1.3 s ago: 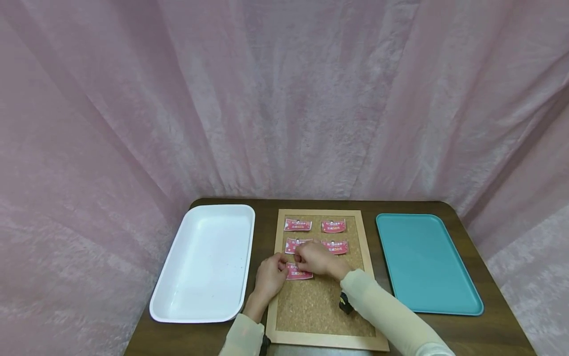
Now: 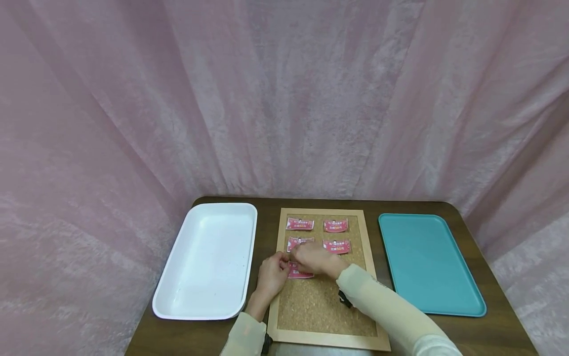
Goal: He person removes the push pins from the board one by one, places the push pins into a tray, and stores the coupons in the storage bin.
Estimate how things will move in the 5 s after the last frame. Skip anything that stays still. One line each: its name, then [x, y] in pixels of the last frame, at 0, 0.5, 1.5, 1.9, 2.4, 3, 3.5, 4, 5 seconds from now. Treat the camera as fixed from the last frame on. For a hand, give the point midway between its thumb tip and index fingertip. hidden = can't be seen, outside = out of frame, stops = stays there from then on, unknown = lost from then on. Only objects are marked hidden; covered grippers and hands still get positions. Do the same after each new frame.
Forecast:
pink coupon: [300, 272] [300, 272] [300, 272] [300, 271] [300, 271] [300, 272] [300, 271] [301, 270] [290, 254]
small silver push pin: hidden hidden [299, 262] [299, 261] [299, 261] [300, 262] [298, 261] [300, 257] [349, 240]
left hand: [286, 263] [285, 263] [286, 263] [285, 263] [285, 263] [285, 262] [285, 262] [286, 261] [276, 245]
right hand: [294, 263] [294, 263] [297, 262] [298, 263] [294, 264] [294, 264] [294, 264] [298, 256] [345, 242]

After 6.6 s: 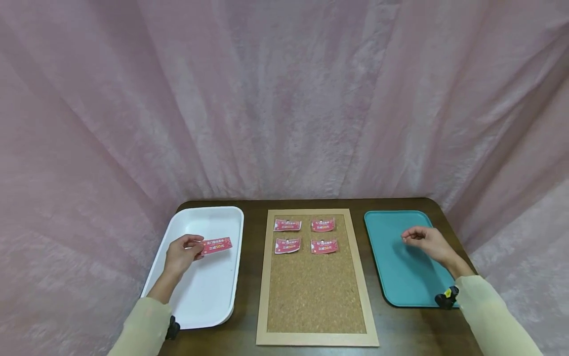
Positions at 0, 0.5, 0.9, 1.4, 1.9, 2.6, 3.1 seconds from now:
pink coupon: [216, 245] [215, 255] [215, 261] stops
small silver push pin: [405, 241] [411, 251] [408, 253] [407, 255] [408, 254] [408, 254] hidden
left hand: [201, 241] [201, 250] [201, 255] [199, 255] [200, 234] [228, 214] [264, 215]
right hand: [399, 237] [405, 247] [403, 251] [402, 253] [401, 244] [386, 235] [372, 230]

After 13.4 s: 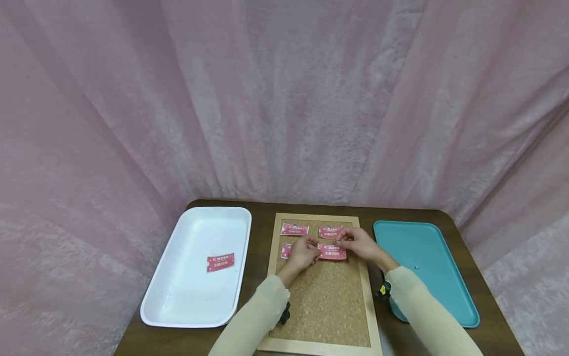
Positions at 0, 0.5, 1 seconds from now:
pink coupon: [332, 252] [328, 248] [308, 242]
small silver push pin: [338, 242] [347, 241] [362, 245]
left hand: [317, 247] [313, 242] [292, 235]
right hand: [334, 241] [344, 240] [359, 244]

